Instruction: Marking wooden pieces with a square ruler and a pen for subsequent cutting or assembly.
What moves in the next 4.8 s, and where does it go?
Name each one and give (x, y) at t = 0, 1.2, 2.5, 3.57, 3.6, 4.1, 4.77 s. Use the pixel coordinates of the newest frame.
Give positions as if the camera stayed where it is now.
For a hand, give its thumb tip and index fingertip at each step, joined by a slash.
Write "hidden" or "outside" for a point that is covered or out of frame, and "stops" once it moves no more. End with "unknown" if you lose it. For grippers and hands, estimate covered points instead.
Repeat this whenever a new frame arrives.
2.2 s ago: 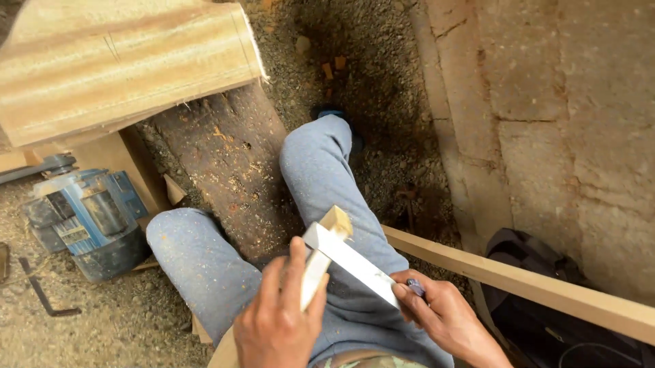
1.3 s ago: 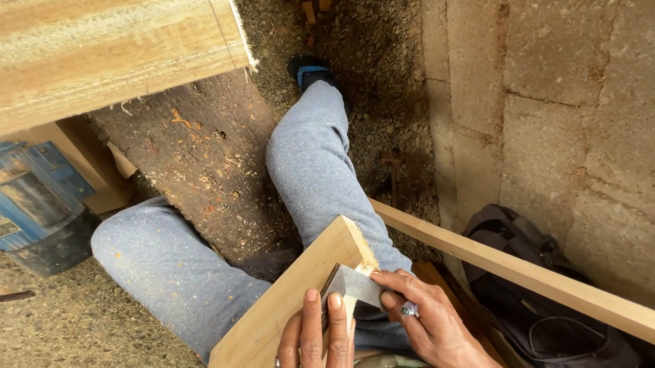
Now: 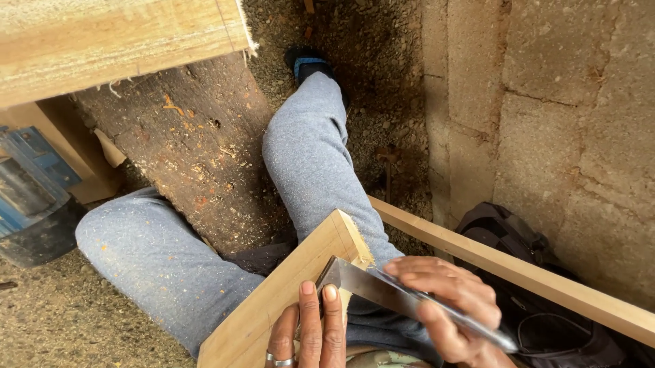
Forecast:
metal try square: (379, 289) (376, 291) (397, 313) (338, 233) (338, 232) (337, 227) (338, 225)
blue pen: (450, 312) (431, 313) (442, 359) (397, 271) stops
curved wooden board: (274, 305) (274, 321) outside (290, 329) (288, 325) (294, 320) (295, 318)
left hand: (336, 310)/(329, 291) (337, 308)/(323, 283) outside/(390, 351) (367, 319)/(372, 288) (365, 318)/(369, 288) (368, 307)/(378, 287) (370, 305)/(379, 287)
right hand: (423, 306)/(405, 283) (404, 292)/(387, 267) outside/(409, 348) (370, 285)/(370, 290) (370, 285)/(370, 289) (372, 282)/(366, 286) (375, 284)/(371, 289)

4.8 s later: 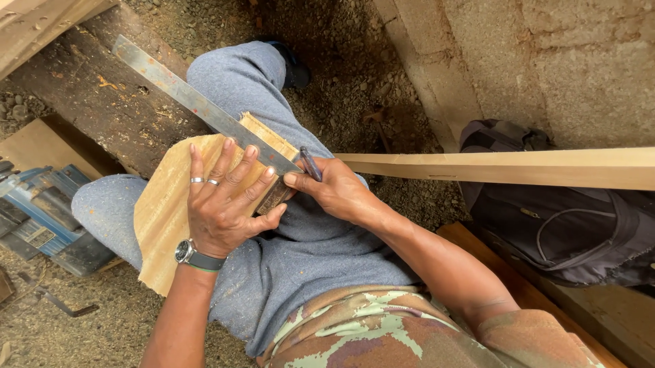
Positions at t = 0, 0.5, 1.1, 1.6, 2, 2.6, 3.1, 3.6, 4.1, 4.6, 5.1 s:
metal try square: (212, 114) (192, 110) (191, 112) (191, 109) (192, 121) (283, 75) (423, 32) (425, 6) (279, 98) (330, 239) (287, 187)
blue pen: (310, 165) (309, 130) (251, 135) (278, 152) (361, 158) (387, 142) (462, 155) (459, 179) (411, 192) (408, 306) (359, 209)
curved wooden board: (189, 204) (169, 208) (160, 216) (166, 219) (170, 226) (196, 227) outside (115, 317) (250, 240) (156, 305) (201, 234)
left hand: (287, 200)/(277, 171) (279, 202)/(262, 170) (273, 204)/(260, 170) (275, 199)/(258, 168) (272, 203)/(255, 174) (226, 246)/(247, 224) (53, 358)/(10, 351) (138, 340)/outside (239, 214)/(243, 197) (263, 314)/(269, 287) (213, 165)/(209, 165)
right hand: (283, 177)/(285, 185) (266, 122)/(260, 117) (224, 137)/(216, 125) (249, 158)/(243, 148) (315, 157)/(311, 170) (355, 152)/(353, 150) (429, 153)/(422, 154) (421, 177)/(409, 172) (378, 196)/(366, 191) (371, 271)/(371, 249) (340, 212)/(339, 208)

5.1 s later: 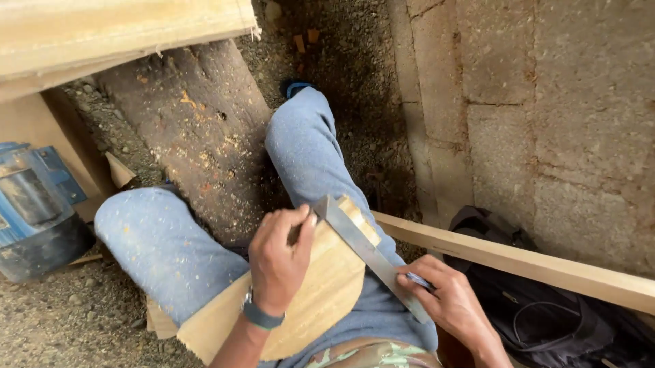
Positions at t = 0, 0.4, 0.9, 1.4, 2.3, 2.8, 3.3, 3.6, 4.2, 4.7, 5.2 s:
metal try square: (366, 250) (353, 235) (352, 220) (340, 201) (336, 182) (337, 178) (331, 181) (329, 178) (331, 179) (337, 182) (359, 217)
blue pen: (419, 281) (408, 260) (399, 241) (387, 218) (374, 192) (372, 192) (358, 189) (357, 189) (358, 185) (367, 190) (422, 255)
curved wooden board: (302, 286) (304, 256) (307, 232) (305, 208) (305, 193) (305, 185) (307, 199) (306, 197) (305, 198) (303, 214) (299, 262)
left hand: (313, 219)/(309, 218) (303, 212)/(302, 201) (311, 213)/(305, 188) (301, 197)/(300, 181) (291, 189)/(295, 169) (296, 181)/(293, 160) (296, 185)/(294, 177) (295, 183)/(295, 176) (295, 184)/(295, 176) (298, 184)/(297, 177) (300, 192)/(297, 183)
right hand: (402, 281)/(395, 275) (375, 258)/(378, 248) (383, 233)/(380, 235) (374, 208)/(371, 205) (369, 188)/(370, 179) (369, 189)/(371, 178) (344, 183)/(344, 175) (341, 185)/(341, 174) (343, 182)/(341, 169) (345, 182)/(342, 170) (394, 241)/(393, 232)

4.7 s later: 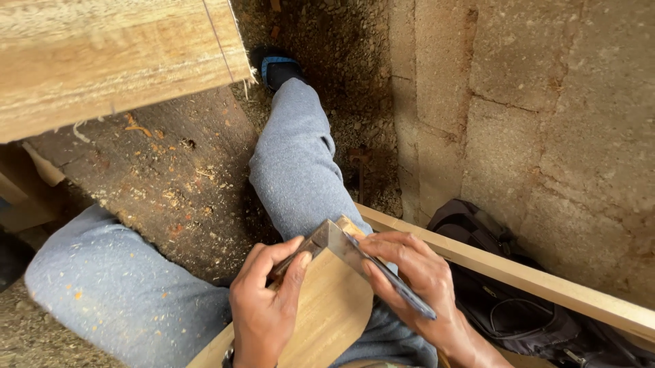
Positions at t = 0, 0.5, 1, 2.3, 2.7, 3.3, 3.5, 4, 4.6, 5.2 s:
metal try square: (351, 254) (376, 292) (392, 253) (384, 323) (395, 331) (392, 326) (392, 326) (377, 310) (385, 318) (415, 300)
blue pen: (394, 279) (448, 339) (439, 298) (423, 339) (444, 347) (441, 343) (442, 342) (459, 311) (453, 328) (461, 314)
curved wooden board: (317, 312) (287, 306) (264, 297) (216, 301) (221, 302) (219, 301) (219, 300) (223, 281) (231, 273) (234, 294)
left hand: (303, 259)/(300, 242) (305, 265)/(299, 248) (376, 339)/(351, 323) (318, 334)/(316, 289) (329, 342)/(316, 286) (318, 335)/(315, 287) (319, 334)/(313, 286) (308, 330)/(308, 285) (312, 333)/(315, 287) outside
right hand: (365, 264)/(361, 245) (420, 325)/(415, 310) (420, 283)/(409, 278) (421, 348)/(396, 319) (440, 361)/(411, 325) (436, 357)/(408, 324) (439, 357)/(409, 322) (453, 329)/(434, 312) (432, 346)/(421, 337) (430, 317)/(408, 310)

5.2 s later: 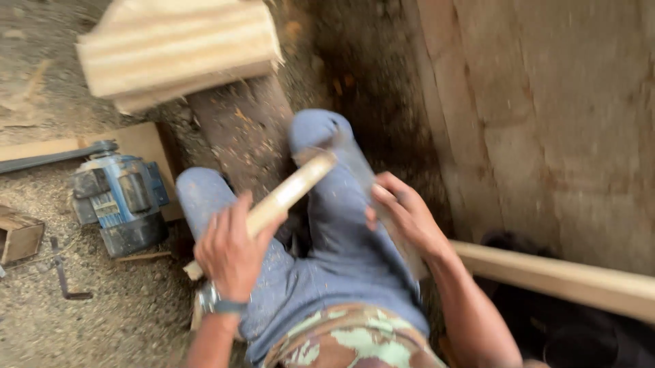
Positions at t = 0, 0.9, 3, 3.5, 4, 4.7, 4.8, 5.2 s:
metal try square: (363, 179) (426, 160) outside (217, 79) (262, 172) (210, 263) (211, 258) (184, 239)
blue pen: (402, 198) (453, 185) (212, 9) hidden hidden (245, 234) (248, 231) (209, 218)
curved wooden board: (266, 213) (199, 37) stops
curved wooden board: hidden hidden (157, 172) (146, 353) (178, 314) (178, 325) (176, 322) (175, 317)
left hand: (281, 219)/(250, 194) outside (125, 171)/(134, 160) outside/(137, 341) (188, 294)/(180, 285) (161, 290)/(124, 275) (147, 291)/(142, 286) (147, 290)/(144, 276)
right hand: (373, 191)/(363, 194) (430, 171)/(428, 175) (201, 4)/outside unknown

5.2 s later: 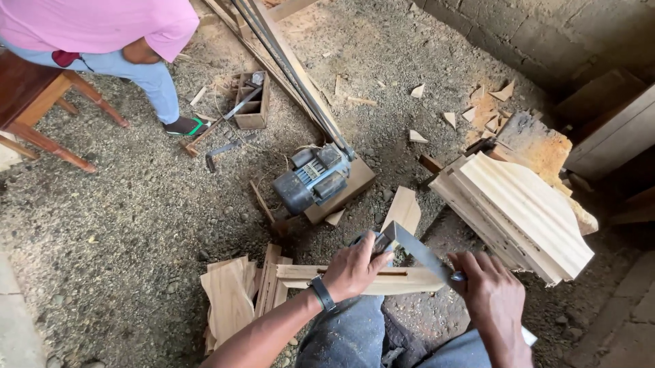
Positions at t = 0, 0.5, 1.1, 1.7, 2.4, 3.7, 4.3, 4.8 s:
metal try square: (435, 266) (456, 294) (474, 287) (449, 239) (474, 257) (373, 260) (369, 259) (370, 255)
blue pen: (456, 277) (411, 281) (435, 303) (505, 343) (514, 366) (410, 323) (408, 326) (414, 332)
curved wooden board: (360, 279) (347, 277) (365, 285) (350, 280) (362, 308) (348, 300) (350, 294) (354, 290)
left hand: (387, 255)/(380, 244) (386, 266)/(394, 244) (415, 303)/(405, 273) (381, 286)/(386, 265) (380, 338)/(401, 311) (373, 310)/(361, 265) (384, 338)/(384, 285) (388, 332)/(388, 287)
right hand: (447, 265)/(458, 263) (387, 266)/(420, 252) (420, 273)/(443, 271) (472, 319)/(479, 319) (489, 340)/(489, 335) (393, 312)/(392, 312) (387, 311)/(386, 313) (396, 315)/(393, 311)

